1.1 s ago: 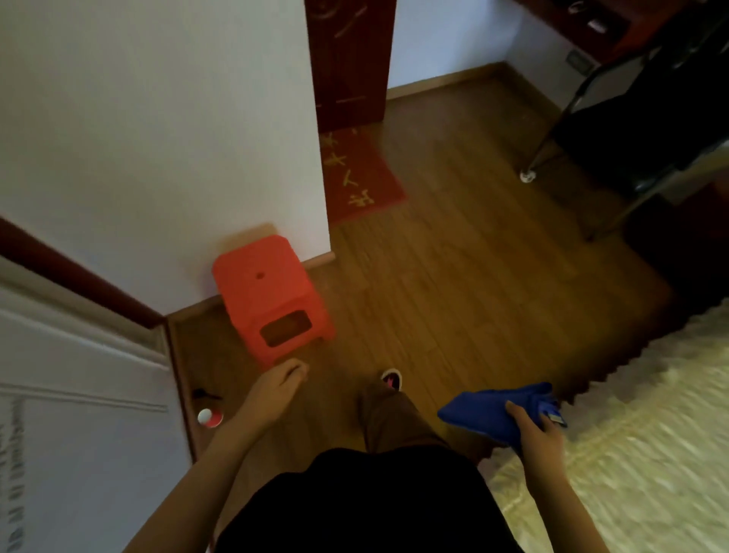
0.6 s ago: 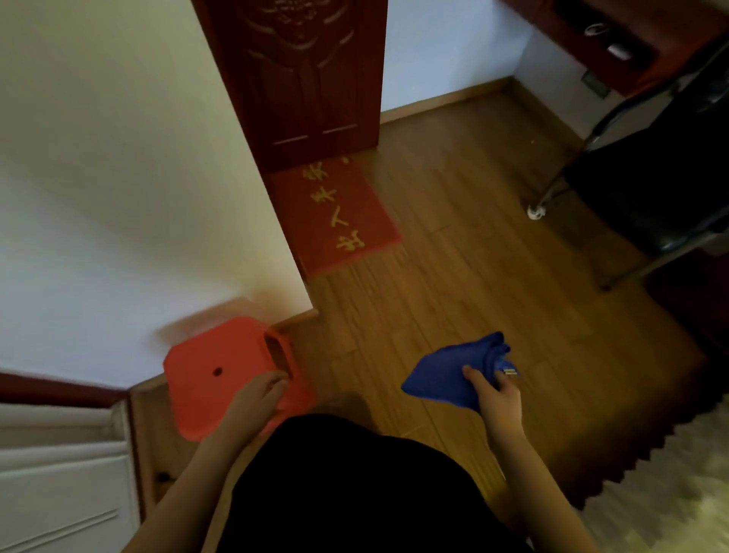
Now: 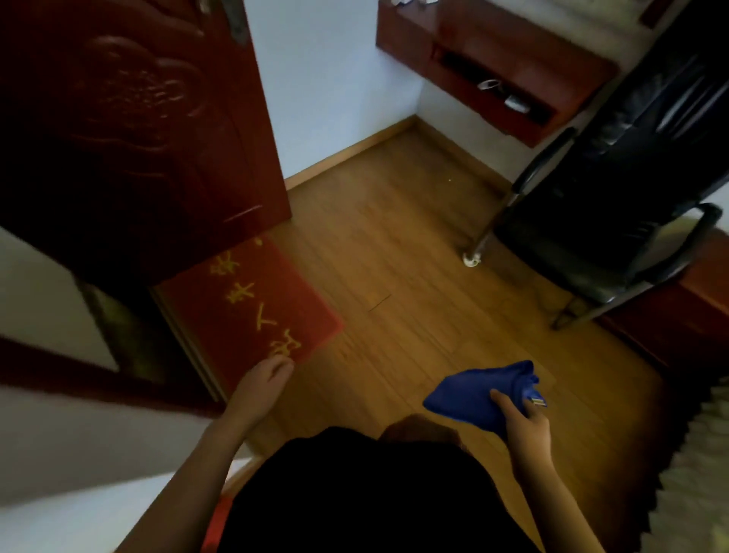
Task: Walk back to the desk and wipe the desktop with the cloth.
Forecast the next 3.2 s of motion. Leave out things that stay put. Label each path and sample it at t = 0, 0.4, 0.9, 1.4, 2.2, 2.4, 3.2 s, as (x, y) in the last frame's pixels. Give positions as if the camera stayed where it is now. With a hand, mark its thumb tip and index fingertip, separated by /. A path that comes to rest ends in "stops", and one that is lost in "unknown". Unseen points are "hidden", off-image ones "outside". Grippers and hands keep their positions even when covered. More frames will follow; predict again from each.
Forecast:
blue folded cloth: (485, 396) (509, 286) (486, 145) (511, 97) (564, 26) (556, 38) (553, 63)
left hand: (293, 364)/(298, 363) (365, 242)/(368, 247) (359, 162)/(361, 170) (416, 68)/(419, 73) (504, 31)/(503, 28) (511, 36)/(511, 32) (503, 55)/(506, 52)
right hand: (493, 391)/(496, 390) (515, 272)/(514, 281) (490, 139)/(491, 144) (518, 91)/(520, 98) (566, 24)/(568, 23) (556, 42)/(557, 43) (538, 60)/(552, 59)

